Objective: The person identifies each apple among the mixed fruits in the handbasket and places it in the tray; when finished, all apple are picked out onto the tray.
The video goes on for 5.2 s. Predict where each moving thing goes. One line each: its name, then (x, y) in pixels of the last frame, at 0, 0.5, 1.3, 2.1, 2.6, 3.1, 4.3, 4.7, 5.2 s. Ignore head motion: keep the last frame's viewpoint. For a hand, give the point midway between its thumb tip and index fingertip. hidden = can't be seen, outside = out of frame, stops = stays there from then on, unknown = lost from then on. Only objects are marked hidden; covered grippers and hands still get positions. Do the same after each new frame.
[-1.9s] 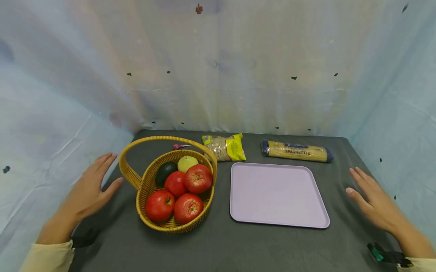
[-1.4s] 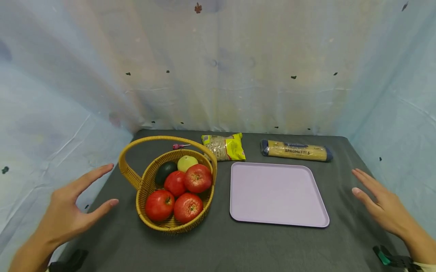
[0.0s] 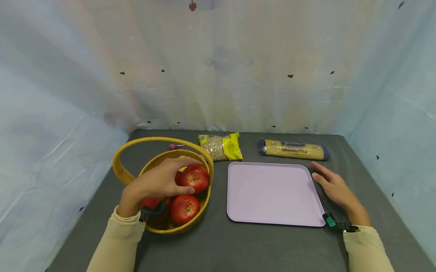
red apple with pale speckled top: (195, 178) (194, 179) (191, 180) (264, 197) (293, 181) (298, 178) (303, 178) stops
left hand: (195, 178) (193, 180) (193, 182) (268, 197) (295, 180) (300, 177) (299, 181) (267, 207) (188, 211)
right hand: (310, 169) (305, 176) stops

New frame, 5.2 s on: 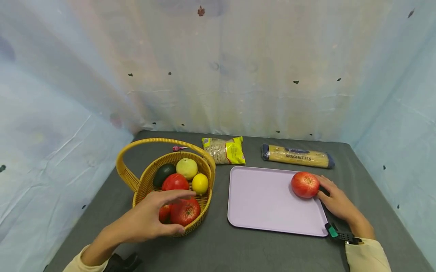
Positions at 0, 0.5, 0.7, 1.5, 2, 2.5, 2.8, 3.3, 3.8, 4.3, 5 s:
red apple with small speckled top: (185, 212) (185, 212) (188, 210) (185, 203) (213, 197) (257, 188) (276, 183) (291, 177) (285, 173) (279, 180) (276, 181)
left hand: (189, 213) (182, 212) (186, 211) (188, 204) (215, 198) (260, 190) (280, 184) (295, 178) (289, 172) (282, 178) (276, 178)

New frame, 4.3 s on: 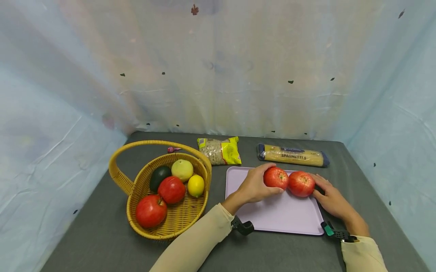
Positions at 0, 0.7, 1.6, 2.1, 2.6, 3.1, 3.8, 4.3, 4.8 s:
red apple with stem: (151, 212) (151, 212) (151, 212) (151, 212) (151, 212) (154, 214) (187, 213) (261, 215) (296, 204)
left hand: (278, 178) (273, 178) (260, 194) (177, 202) (148, 206) (160, 215) (197, 210) (264, 216) (300, 205)

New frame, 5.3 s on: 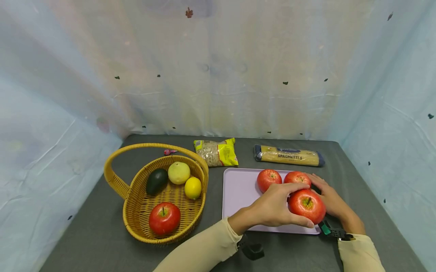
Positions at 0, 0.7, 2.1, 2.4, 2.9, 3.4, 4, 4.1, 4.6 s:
left hand: (310, 206) (303, 212) (302, 208) (292, 216) (221, 215) (164, 210) (160, 210) (162, 212) (170, 218)

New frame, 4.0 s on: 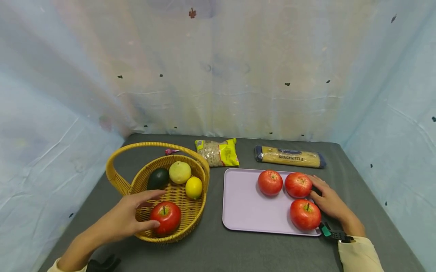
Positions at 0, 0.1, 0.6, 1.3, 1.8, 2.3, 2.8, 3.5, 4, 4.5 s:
deep red apple with stem: (166, 218) (166, 218) (168, 217) (170, 211) (194, 209) (232, 208) (266, 206) (281, 208) (276, 209) (277, 211)
left hand: (161, 209) (163, 211) (170, 217) (170, 209) (192, 206) (230, 207) (265, 206) (283, 209) (278, 209) (278, 210)

